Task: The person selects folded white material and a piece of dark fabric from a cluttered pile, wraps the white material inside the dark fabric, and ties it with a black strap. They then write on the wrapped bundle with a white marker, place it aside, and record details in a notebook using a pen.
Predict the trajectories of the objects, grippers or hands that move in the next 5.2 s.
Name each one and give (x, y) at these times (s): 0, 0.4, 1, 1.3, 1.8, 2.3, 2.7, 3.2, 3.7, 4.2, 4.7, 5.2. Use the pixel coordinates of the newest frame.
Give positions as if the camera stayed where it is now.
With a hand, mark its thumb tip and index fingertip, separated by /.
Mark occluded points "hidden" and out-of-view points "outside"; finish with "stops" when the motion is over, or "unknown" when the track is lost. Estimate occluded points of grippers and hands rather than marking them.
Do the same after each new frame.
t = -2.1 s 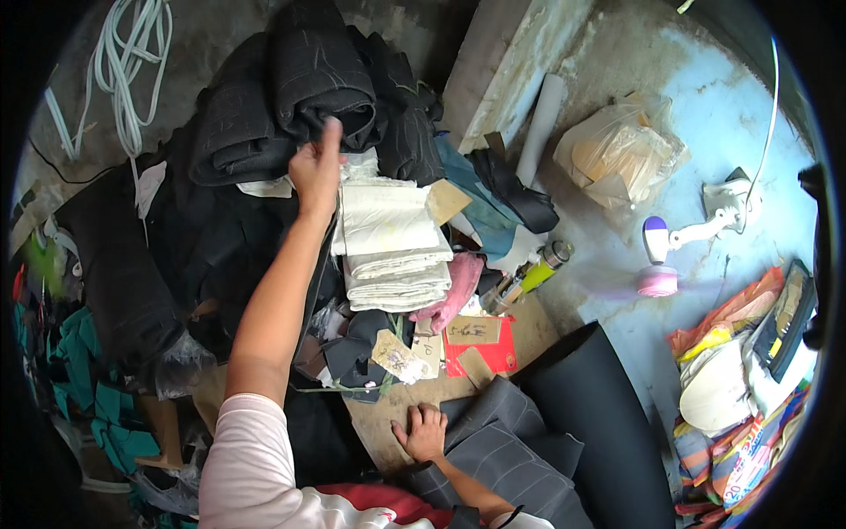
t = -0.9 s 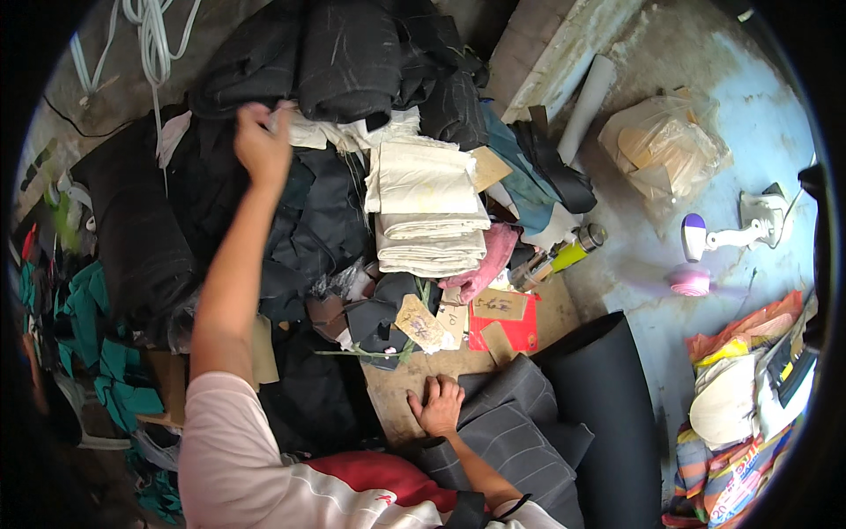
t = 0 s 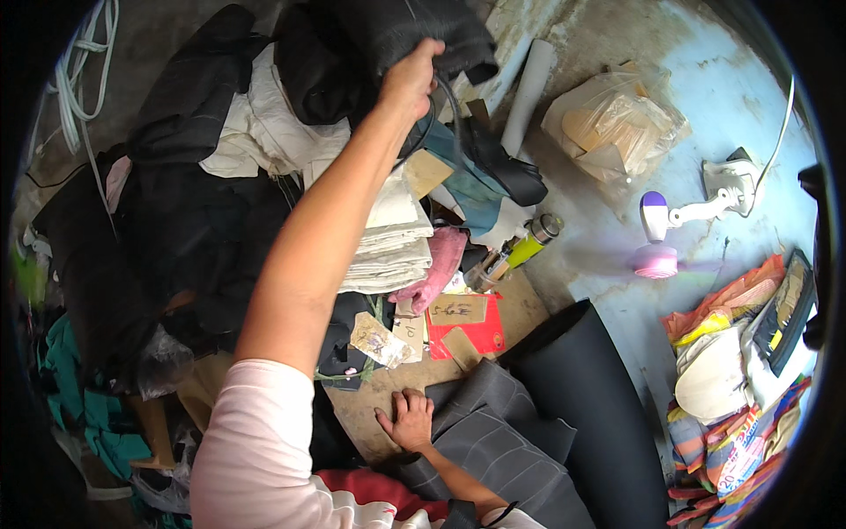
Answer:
thick dark pinstriped fabric roll: (420, 32) (428, 85) (432, 99) stops
flat tied dark fabric bundle: (192, 95) (192, 95) (184, 108) (162, 97) (178, 104) (169, 117) (168, 140) stops
tied dark fabric roll with white insert: (317, 69) (317, 69) (317, 69) (317, 69) (317, 69) (317, 69) (317, 69) (311, 59) (147, 141) (91, 228) (94, 244) (107, 241)
thin black strap: (447, 112) (417, 215) (288, 200) (252, 223) (253, 218) (267, 227) (268, 234) (328, 126) (151, 293) (167, 349) (198, 352) (198, 337)
left hand: (440, 46)/(438, 50) (474, 157)/(438, 154) (233, 137)/(213, 148) (212, 129)/(184, 109) (205, 153)/(183, 151) (190, 172)/(187, 170) (241, 193)/(213, 194) (297, 75)/(274, 63) (93, 228)/(104, 212) (114, 322)/(120, 333) (130, 326)/(132, 313) (139, 323)/(163, 307)

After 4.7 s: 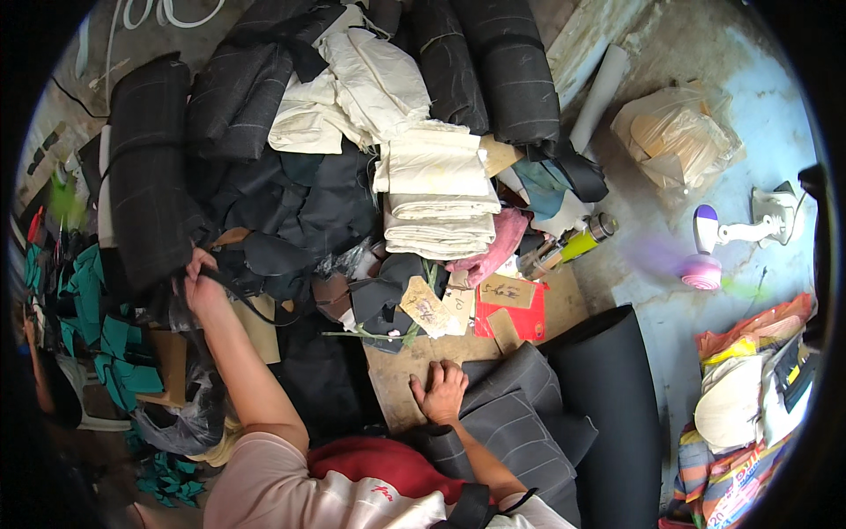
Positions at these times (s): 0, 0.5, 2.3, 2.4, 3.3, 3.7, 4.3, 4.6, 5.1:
tied dark fabric roll with white insert: (149, 169) (166, 167) stops
crumpled cream cloth: (375, 79) (375, 79) (398, 72) (394, 71) (384, 69) stops
folded white material: hidden hidden (341, 33) (341, 33) (356, 59) (331, 31) (412, 220) (473, 384) (530, 462)
thin black strap: (238, 294) (243, 277) (394, 151) (394, 151) (330, 160) (310, 150) hidden hidden hidden
left hand: (171, 258)/(176, 245) (183, 255)/(212, 242) (393, 118)/(365, 81) (399, 129)/(370, 97) (349, 25)/outside outside (305, 178)/(298, 99) (408, 337)/(424, 261) (530, 449)/(533, 433)
right hand: (414, 378)/(434, 363) (412, 378)/(433, 362) (410, 381)/(432, 365) (410, 382)/(431, 365) (409, 383)/(431, 366) (411, 381)/(432, 365) (412, 373)/(434, 359) (528, 377)/(492, 341) (550, 483)/(534, 444)

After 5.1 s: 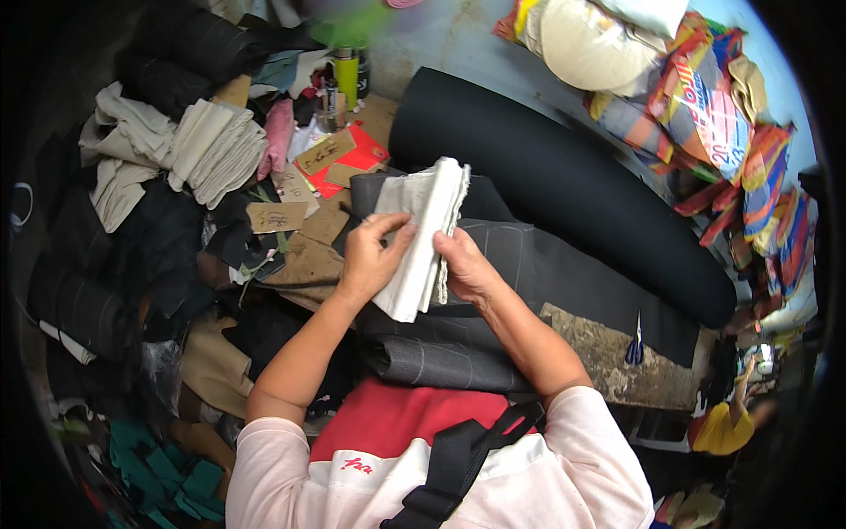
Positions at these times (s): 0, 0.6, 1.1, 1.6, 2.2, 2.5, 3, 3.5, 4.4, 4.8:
folded white material: (420, 235) (442, 272) (452, 288) (443, 298) (530, 297) (535, 298) (603, 315) (629, 327) (567, 313) (567, 313)
dark gray chalk-marked fabric: (456, 317) (456, 317) (456, 317) (519, 361) (604, 351) (600, 345) (621, 345) (578, 368) (632, 342) (622, 336)
thin black strap: hidden hidden hidden hidden (494, 375) (489, 382) (560, 374) (561, 378) (556, 358) (542, 371)
left hand: (406, 225)/(401, 213) (428, 290)/(438, 267) (410, 305)/(415, 282) (393, 328)/(397, 294) (511, 328)/(505, 306) (515, 321)/(509, 300) (586, 324)/(585, 296) (587, 308)/(588, 291) (610, 374)/(613, 352) (593, 358)/(599, 337)
right hand: (436, 231)/(414, 220) (441, 279)/(440, 269) (491, 352)/(497, 311) (547, 362)/(545, 355) (637, 299)/(656, 262) (540, 371)/(569, 325) (611, 339)/(609, 331) (663, 382)/(663, 386) (592, 390)/(594, 375) (617, 373)/(611, 364)

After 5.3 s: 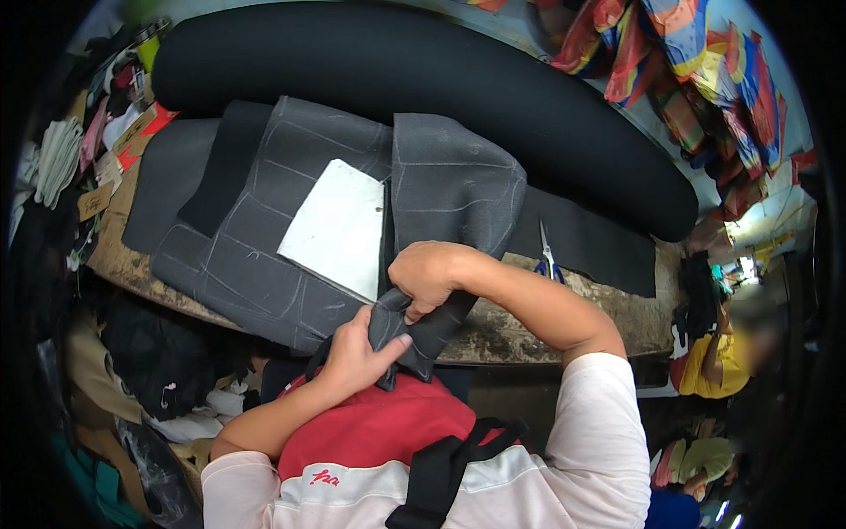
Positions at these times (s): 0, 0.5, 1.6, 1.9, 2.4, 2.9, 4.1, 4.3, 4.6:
folded white material: (337, 227) (337, 227) (337, 227) (239, 227) hidden hidden hidden hidden hidden
dark gray chalk-marked fabric: (383, 238) (341, 274) (271, 297) (253, 263) (231, 234) (268, 215) (258, 191) (232, 206) (289, 173)
thin black strap: (317, 360) (296, 402) hidden hidden hidden hidden hidden hidden (421, 213)
left hand: (409, 340)/(389, 308) (300, 335)/(320, 317) (197, 372)/(182, 355) (252, 346)/(222, 296) (181, 345)/(186, 353) (244, 245)/(231, 240) (276, 203)/(293, 176) (272, 209)/(284, 178) (268, 207)/(275, 153)
right hand: (415, 324)/(427, 293) (484, 270)/(459, 248) (363, 304)/(313, 281) (314, 265)/(276, 208) (282, 251)/(249, 191) (320, 211)/(310, 207) (351, 254)/(336, 270) (386, 261)/(376, 269) (450, 218)/(456, 232)

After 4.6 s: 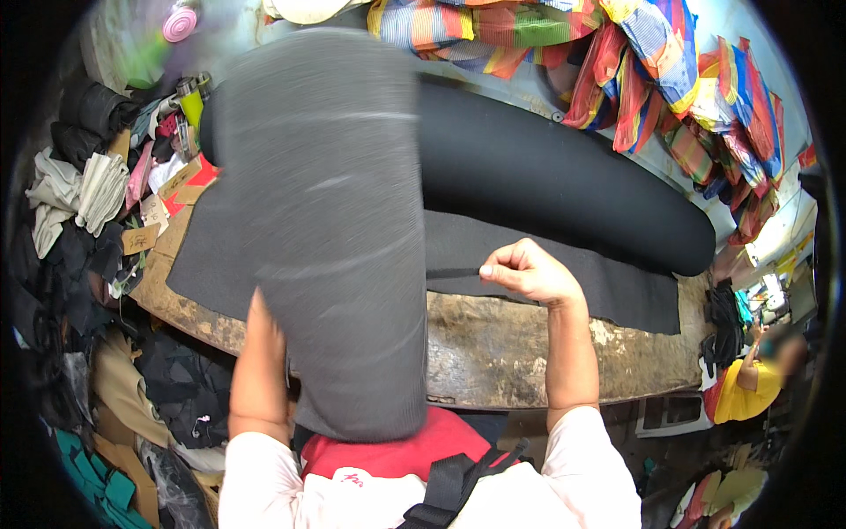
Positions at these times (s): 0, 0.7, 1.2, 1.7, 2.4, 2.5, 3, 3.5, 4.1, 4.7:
dark gray chalk-marked fabric: (337, 238) (390, 312) (381, 308) (372, 310) (372, 308) (372, 307) (370, 306) (368, 305) stops
thin black strap: (452, 274) (353, 335) (340, 270) (276, 259) (342, 277) (334, 276) (325, 281) (349, 253) (343, 258) (343, 244)
left hand: (321, 268)/(323, 219) (406, 306)/(369, 276) (325, 264)/(340, 233) (281, 254)/(260, 280) (351, 261)/(340, 276) (339, 260)/(333, 266) (326, 276)/(322, 276) (352, 243)/(351, 244) (341, 247)/(340, 233) (342, 249)/(344, 223)
right hand: (477, 278)/(483, 289) (404, 335)/(415, 279) (406, 338)/(400, 278) (397, 330)/(394, 275) (377, 313)/(398, 285) (376, 314)/(393, 282) (371, 313)/(381, 269) (365, 312)/(372, 264) (364, 312)/(378, 268) (357, 283)/(354, 246)

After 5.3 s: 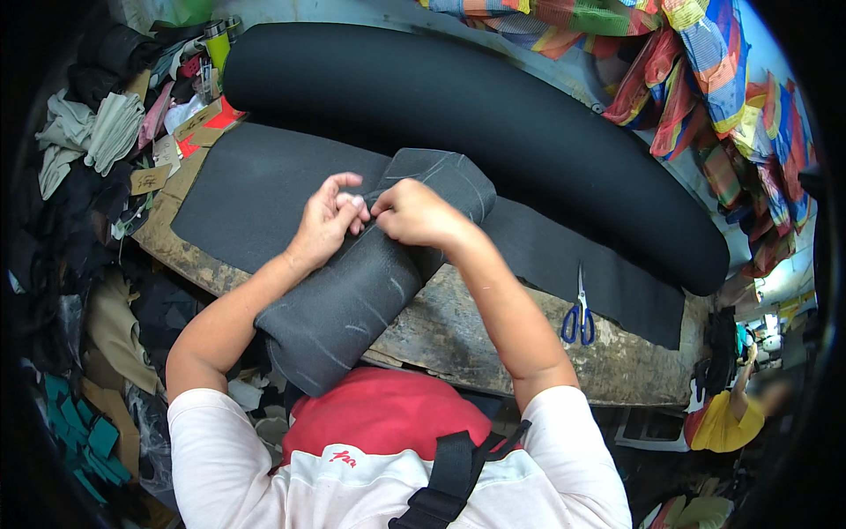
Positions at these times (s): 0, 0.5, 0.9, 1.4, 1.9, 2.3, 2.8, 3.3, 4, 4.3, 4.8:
dark gray chalk-marked fabric: (375, 271) (381, 272) (382, 272) (383, 272) (395, 291) (394, 286) (394, 284) (406, 297) (403, 300) (388, 305) (382, 306)
thin black strap: (369, 216) (378, 228) (394, 228) (407, 224) (421, 293) (414, 305) (416, 297) (409, 294) (444, 314) (438, 321) (449, 323)
left hand: (362, 201)/(369, 185) (398, 240)/(403, 235) (394, 234)/(400, 228) (411, 226)/(402, 238) (417, 309)/(407, 291) (390, 317)/(376, 309) (411, 293)/(413, 295) (411, 279)/(408, 267) (436, 324)/(438, 312) (429, 325)/(443, 321) (437, 333)/(443, 320)
right hand: (385, 218)/(380, 215) (385, 216)/(389, 197) (403, 237)/(396, 214) (406, 255)/(407, 238) (420, 297)/(416, 305) (428, 310)/(429, 305) (426, 303)/(434, 300) (425, 311)/(423, 302) (440, 325)/(439, 295) (447, 316)/(449, 314) (442, 334)/(454, 333)

